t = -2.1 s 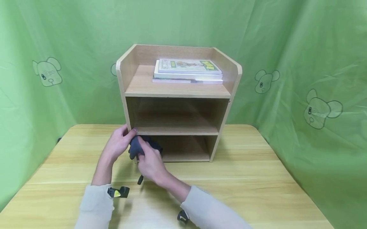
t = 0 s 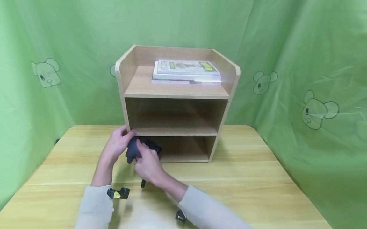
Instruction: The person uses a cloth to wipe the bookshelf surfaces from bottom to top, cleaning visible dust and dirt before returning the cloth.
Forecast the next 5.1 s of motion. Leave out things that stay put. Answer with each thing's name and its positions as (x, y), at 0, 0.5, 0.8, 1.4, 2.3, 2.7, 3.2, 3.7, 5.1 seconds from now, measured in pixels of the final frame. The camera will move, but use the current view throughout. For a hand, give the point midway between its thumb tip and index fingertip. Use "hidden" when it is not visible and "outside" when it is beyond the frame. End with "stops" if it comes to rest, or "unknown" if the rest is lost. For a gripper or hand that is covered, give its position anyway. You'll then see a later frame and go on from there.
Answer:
dark blue cloth: (141, 149) (153, 163) (151, 163) (141, 149) (151, 162) (153, 162) (168, 161) (176, 161) (176, 161)
left hand: (146, 128) (146, 128) (145, 127) (146, 127) (146, 128) (146, 128) (146, 129) (146, 128) (146, 136)
right hand: (148, 148) (150, 167) (150, 162) (145, 146) (149, 165) (151, 166) (167, 164) (176, 164) (176, 164)

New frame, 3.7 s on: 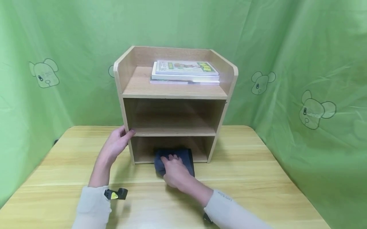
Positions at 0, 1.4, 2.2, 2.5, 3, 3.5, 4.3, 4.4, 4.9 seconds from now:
dark blue cloth: (175, 162) (175, 162) (175, 162) (175, 161) (175, 162) (171, 151) (199, 132) stops
left hand: (145, 128) (145, 136) (145, 140) stops
right hand: (175, 164) (175, 164) (175, 164) (175, 163) (175, 164) (175, 150) (201, 131) (201, 131) (200, 136)

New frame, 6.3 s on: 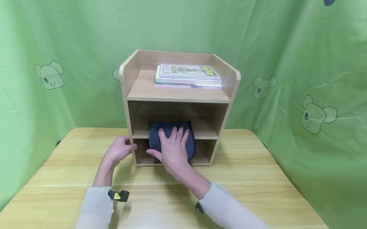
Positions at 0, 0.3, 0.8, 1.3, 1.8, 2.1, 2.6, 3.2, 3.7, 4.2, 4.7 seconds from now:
dark blue cloth: (172, 138) (173, 138) (165, 138) (159, 137) (159, 137) (173, 137) (202, 136) (187, 137) (156, 136) (168, 136) (198, 136)
right hand: (164, 139) (169, 138) (159, 141) (154, 137) (155, 140) (171, 140) (198, 138) (184, 137) (152, 138) (164, 138) (193, 136)

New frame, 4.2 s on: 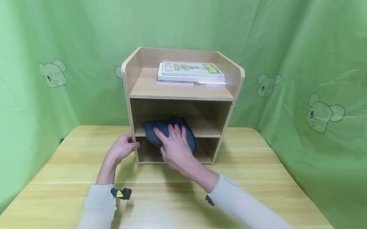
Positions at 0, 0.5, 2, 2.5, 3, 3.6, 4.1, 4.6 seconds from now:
dark blue cloth: (171, 134) (200, 134) (152, 121) (146, 113) (155, 131) (155, 131) (154, 130) (146, 114)
right hand: (167, 137) (196, 135) (164, 118) (154, 110) (155, 129) (151, 132) (151, 129) (148, 110)

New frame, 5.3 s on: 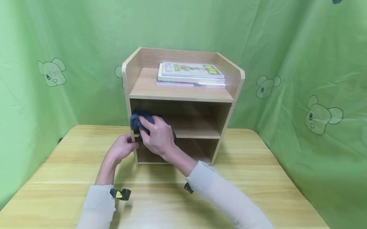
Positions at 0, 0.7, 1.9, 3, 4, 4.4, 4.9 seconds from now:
dark blue cloth: (148, 125) (154, 130) (145, 121) (182, 131) (176, 132) stops
right hand: (150, 123) (151, 130) (150, 118) (181, 130) (176, 126) (174, 128) (178, 125)

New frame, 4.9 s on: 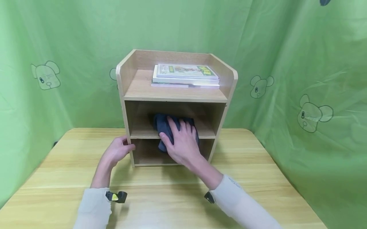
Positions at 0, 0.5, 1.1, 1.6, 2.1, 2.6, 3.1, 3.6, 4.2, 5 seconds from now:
right hand: (174, 126) (179, 125) (211, 119) (230, 122) (218, 129) (219, 133) (219, 138) stops

